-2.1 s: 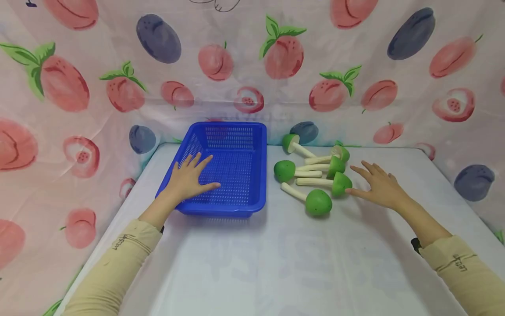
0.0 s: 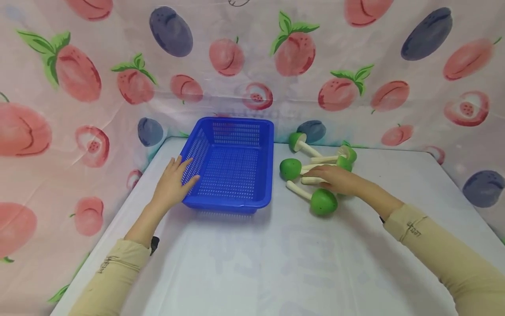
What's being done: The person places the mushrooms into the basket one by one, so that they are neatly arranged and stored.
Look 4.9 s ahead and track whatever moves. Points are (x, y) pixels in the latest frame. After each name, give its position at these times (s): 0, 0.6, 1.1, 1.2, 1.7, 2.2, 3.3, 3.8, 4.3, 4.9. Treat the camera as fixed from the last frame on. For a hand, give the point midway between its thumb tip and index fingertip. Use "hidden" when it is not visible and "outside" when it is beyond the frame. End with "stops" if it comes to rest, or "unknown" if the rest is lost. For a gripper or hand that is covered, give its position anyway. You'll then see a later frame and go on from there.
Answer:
green-capped toy mushroom: (316, 199) (316, 199) (315, 200) (315, 200) (321, 203) (328, 207) (318, 187) (299, 174) (270, 163) (242, 144)
right hand: (313, 181) (299, 186) (294, 188) (294, 188) (300, 181) (315, 176) (342, 167) (326, 158) (293, 150) (269, 139)

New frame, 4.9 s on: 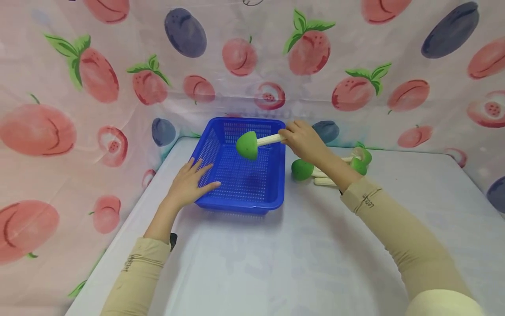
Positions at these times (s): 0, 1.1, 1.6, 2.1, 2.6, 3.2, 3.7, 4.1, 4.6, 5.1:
green-capped toy mushroom: (255, 144) (216, 97) (223, 122) (230, 135) (231, 143) (232, 144) stops
right hand: (281, 139) (236, 112) (242, 127) (249, 139) (251, 145) (248, 143) (236, 125) (222, 100) (239, 99) (273, 119)

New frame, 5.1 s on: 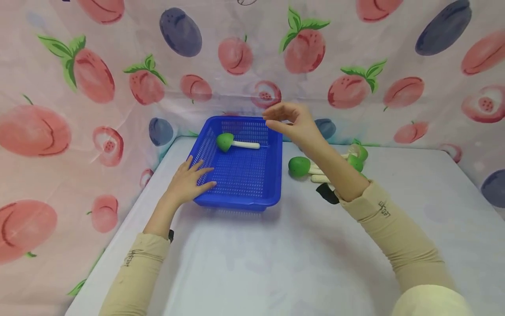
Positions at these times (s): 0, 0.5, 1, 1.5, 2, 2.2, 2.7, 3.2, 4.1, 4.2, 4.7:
green-capped toy mushroom: (325, 179) (325, 179) (325, 179) (325, 179) (325, 179) (325, 179) (349, 179) (349, 179) (348, 178) (348, 177) (344, 159)
left hand: (215, 176) (214, 175) (214, 175) (214, 175) (214, 175) (214, 175) (214, 175) (213, 172) (204, 167) stops
right hand: (267, 118) (309, 143) (342, 168) (358, 181) (358, 179) (355, 178) (356, 180) (355, 181) (353, 181) (353, 179) (352, 166)

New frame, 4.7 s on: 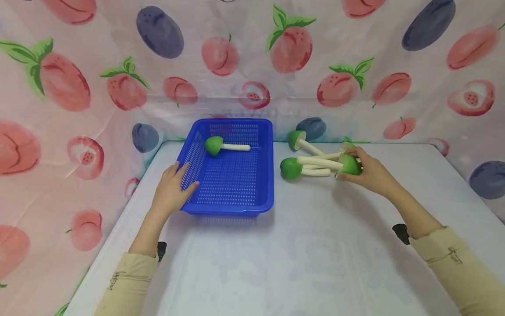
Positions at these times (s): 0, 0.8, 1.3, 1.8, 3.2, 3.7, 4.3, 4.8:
green-capped toy mushroom: (337, 164) (311, 144) (286, 134) (257, 131) (243, 145) (243, 150) (241, 148) (246, 148)
right hand: (344, 166) (317, 144) (292, 132) (264, 125) (248, 140) (248, 147) (247, 143) (242, 141)

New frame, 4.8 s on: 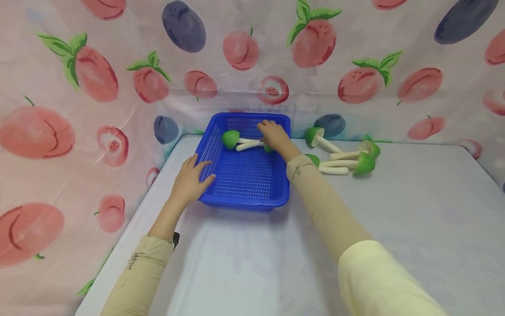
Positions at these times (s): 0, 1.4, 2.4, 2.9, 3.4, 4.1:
right hand: (260, 137) (278, 129) (327, 151) (337, 165) (332, 168) (332, 169)

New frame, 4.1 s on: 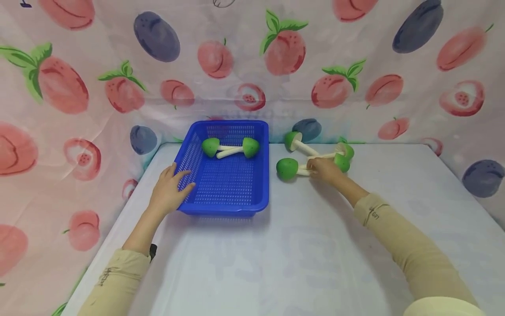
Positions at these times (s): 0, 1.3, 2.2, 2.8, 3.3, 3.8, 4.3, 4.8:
green-capped toy mushroom: (296, 170) (297, 180) (298, 164) (295, 155) (289, 143) (272, 131) (250, 123) (227, 117)
right hand: (310, 171) (310, 178) (306, 170) (301, 163) (294, 150) (279, 140) (260, 133) (236, 129)

